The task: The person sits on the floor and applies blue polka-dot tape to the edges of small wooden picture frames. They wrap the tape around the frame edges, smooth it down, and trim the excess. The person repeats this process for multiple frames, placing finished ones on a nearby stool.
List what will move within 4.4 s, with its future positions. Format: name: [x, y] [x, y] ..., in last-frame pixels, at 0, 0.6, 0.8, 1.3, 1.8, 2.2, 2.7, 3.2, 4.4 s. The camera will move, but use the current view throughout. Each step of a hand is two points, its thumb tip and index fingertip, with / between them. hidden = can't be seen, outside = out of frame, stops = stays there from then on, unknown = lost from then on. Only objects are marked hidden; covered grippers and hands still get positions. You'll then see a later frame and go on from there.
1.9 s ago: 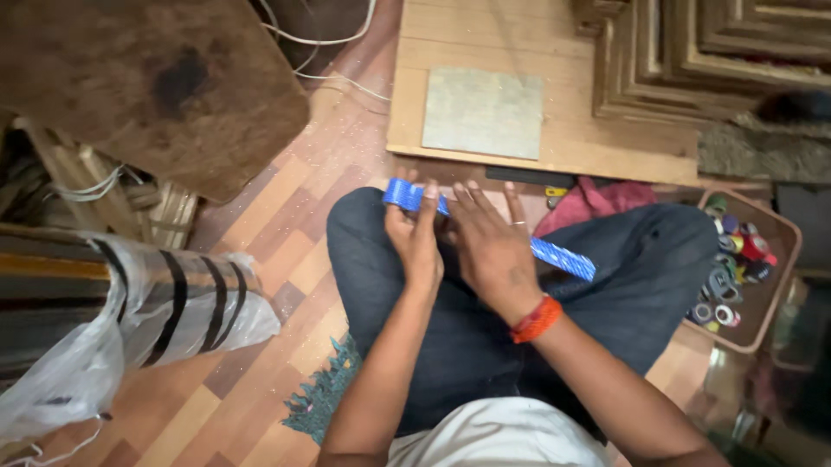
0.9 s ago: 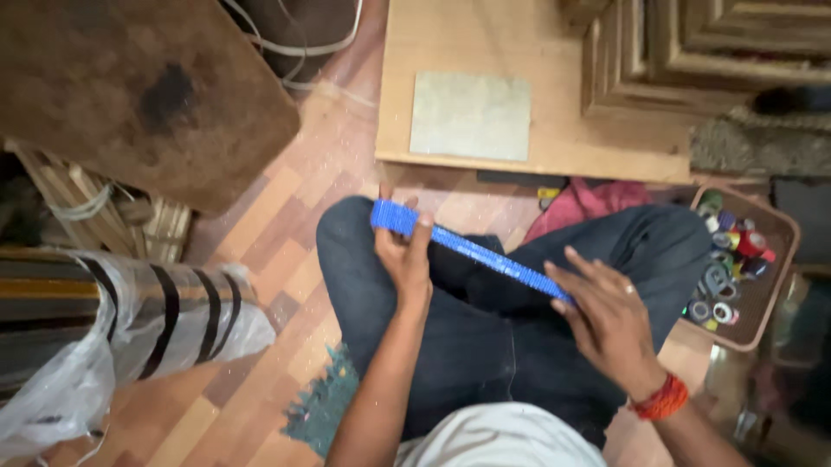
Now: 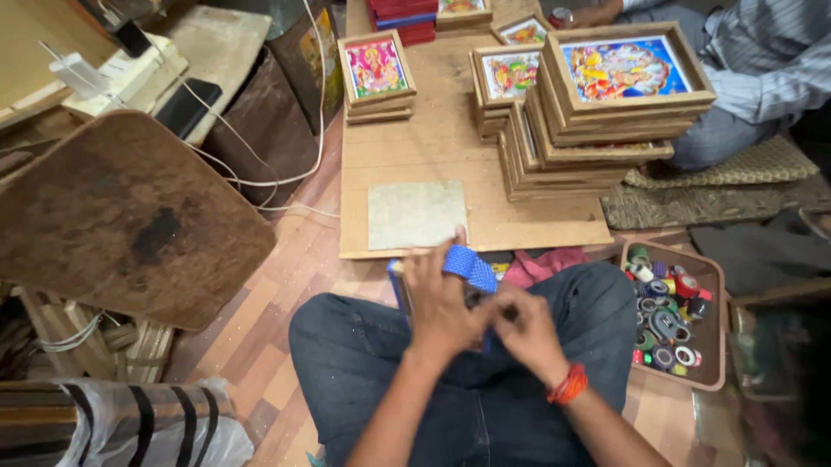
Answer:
blue-edged frame with red deity picture: [448, 305] [455, 288] [453, 287] [450, 287] [452, 287] [448, 287] [448, 289] [450, 292] [448, 283]
blue polka-dot tape roll: [461, 261] [390, 225] [387, 228] [384, 231] [388, 231] [388, 233] [382, 234] [377, 241] [374, 259]
left hand: [501, 294]/[463, 241] [407, 229]/[395, 203] [415, 235]/[391, 206] [411, 239]/[384, 209] [415, 237]/[388, 208] [414, 238]/[386, 208] [396, 239]/[383, 212] [413, 247]/[377, 217] [411, 259]/[373, 233]
right hand: [488, 308]/[493, 298] [497, 288]/[495, 273] [495, 288]/[494, 271] [496, 288]/[495, 270] [519, 242]/[513, 236] [505, 276]/[485, 247] [415, 245]/[438, 242] [460, 257]/[466, 255] [424, 302]/[410, 258]

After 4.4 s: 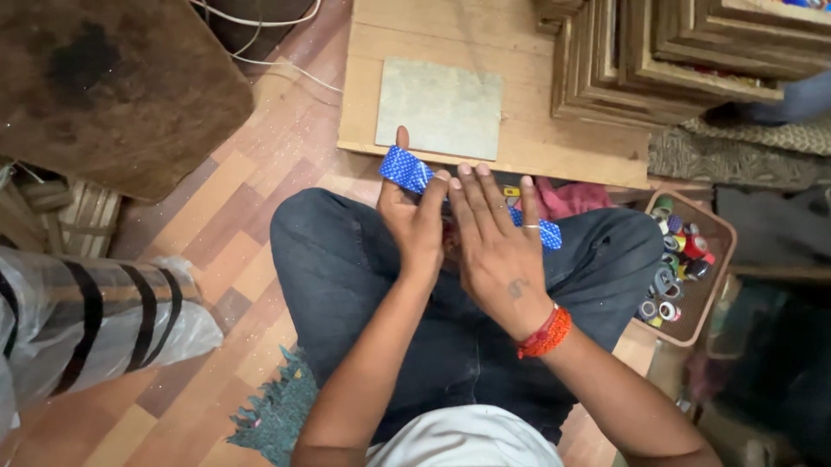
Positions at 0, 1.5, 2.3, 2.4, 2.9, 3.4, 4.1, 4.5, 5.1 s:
blue-edged frame with red deity picture: [493, 218] [477, 253] [469, 246] [468, 246] [475, 246] [487, 243] [531, 282] [523, 282] [475, 272]
blue polka-dot tape roll: [400, 166] [379, 213] [372, 207] [372, 207] [362, 206] [408, 191] [443, 215] [432, 208] [371, 210]
small razor blade: hidden hidden [409, 195] [409, 196] [449, 132] hidden hidden hidden hidden
left hand: [448, 176]/[404, 131] [429, 218]/[381, 178] [440, 224]/[370, 174] [440, 224]/[372, 174] [435, 225]/[348, 181] [453, 227]/[429, 164] [481, 265]/[458, 183] [475, 260]/[441, 177] [419, 245]/[374, 177]
right hand: [460, 236]/[459, 179] [480, 45]/[487, 22] [412, 200]/[420, 173] [413, 203]/[424, 176] [453, 166]/[453, 140] [492, 259]/[492, 225] [496, 284]/[500, 258] [489, 289]/[480, 252] [514, 293]/[502, 260]

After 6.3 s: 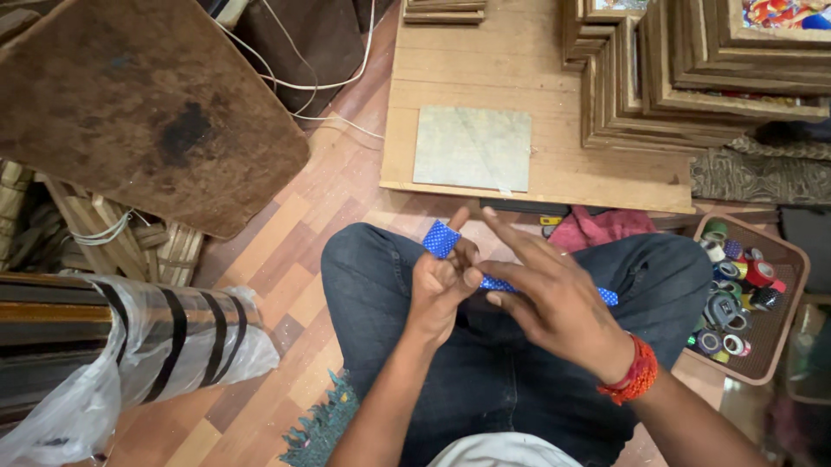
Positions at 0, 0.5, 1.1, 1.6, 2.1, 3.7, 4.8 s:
blue-edged frame with red deity picture: [532, 291] [465, 254] [513, 104] [435, 113] [275, 189] [232, 174] [232, 174]
blue polka-dot tape roll: [440, 239] [360, 228] [284, 220] [319, 259] hidden [346, 187] [346, 187]
left hand: [480, 278]/[465, 217] [395, 220]/[379, 195] [308, 220]/[290, 216] [324, 263]/[311, 256] [249, 273]/[258, 235] [330, 229]/[326, 220] [373, 149]/[369, 140]
right hand: [491, 304]/[485, 264] [518, 305]/[520, 280] [555, 139]/[539, 150] [481, 138]/[467, 152] [321, 223]/[311, 237] [639, 349]/[647, 319] [460, 4]/outside

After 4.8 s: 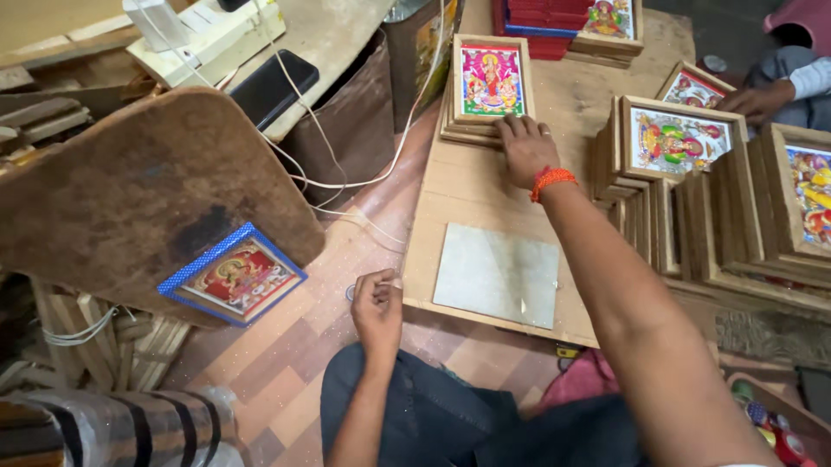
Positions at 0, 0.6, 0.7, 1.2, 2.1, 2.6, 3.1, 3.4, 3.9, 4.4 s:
wooden frame with pink and green deity picture: [492, 80] [499, 85] [502, 112] [528, 218] [475, 290] [485, 294] [461, 274] [476, 291] [479, 295] [487, 296]
left hand: [395, 284]/[393, 274] [396, 280]/[394, 270] [397, 278]/[394, 271] [391, 282]/[390, 278] [413, 290]/[416, 269] [431, 306]/[420, 269] [408, 293]/[397, 264] [420, 293]/[415, 271] [415, 279]/[418, 275] [421, 342]/[424, 323]
right hand: [504, 156]/[491, 111] [498, 154]/[492, 109] [499, 153]/[493, 135] [573, 228]/[581, 225] [545, 314]/[553, 303] [552, 323]/[551, 312] [557, 322]/[554, 312] [591, 320]/[587, 305] [646, 344]/[655, 330] [682, 462]/[686, 456]

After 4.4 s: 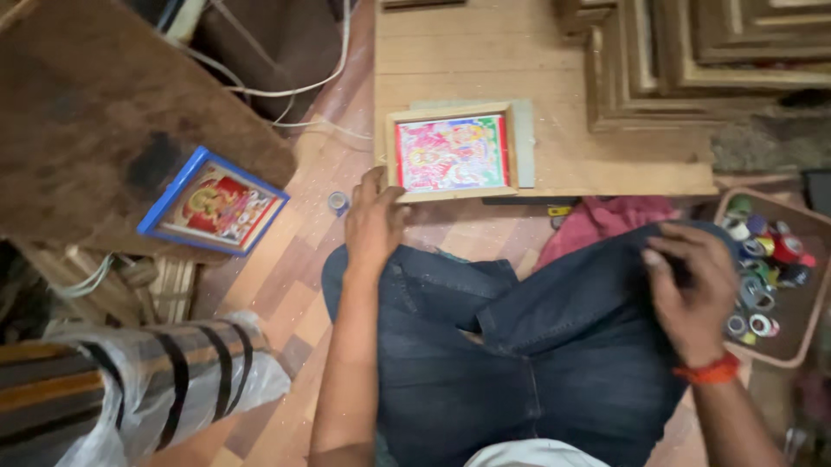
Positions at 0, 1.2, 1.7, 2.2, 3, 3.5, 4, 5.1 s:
wooden frame with pink and green deity picture: [452, 153] [452, 153] [452, 153] [452, 153] [452, 153] [473, 148] [473, 148] [469, 154]
left hand: [402, 212]/[401, 193] [399, 191]/[393, 172] [332, 169]/[329, 168] [348, 181]/[345, 171] [417, 205]/[409, 174] [424, 200]/[418, 181] [424, 191]/[413, 172] [414, 102]/[421, 93]
right hand: [659, 254]/[663, 248] outside/[795, 447] unknown

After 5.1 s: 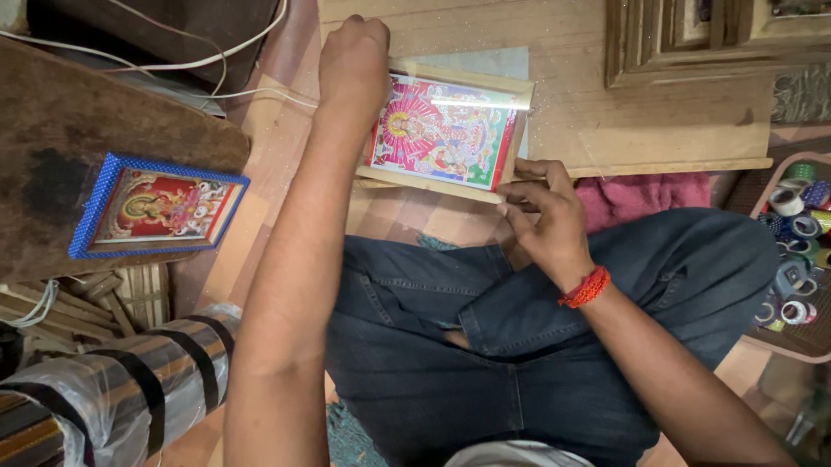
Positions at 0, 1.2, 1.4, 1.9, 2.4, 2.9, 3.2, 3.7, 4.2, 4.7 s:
blue polka-dot tape roll: [300, 186] [300, 186] [305, 186] [399, 244] [474, 255] [520, 228] [518, 220] [512, 221] [526, 216] [511, 208]
left hand: [368, 61]/[376, 47] [296, 169]/[275, 164] [316, 191]/[301, 183] [409, 265]/[396, 217] [451, 241]/[449, 240] [349, 174]/[349, 177] stops
right hand: [504, 206]/[501, 186] [503, 205]/[506, 190] [502, 209]/[503, 191] [446, 254]/[434, 241] [475, 272]/[475, 262] [528, 249]/[509, 218] [528, 239]/[501, 206] [527, 247]/[499, 213] [534, 240]/[498, 202] [533, 234]/[511, 203]

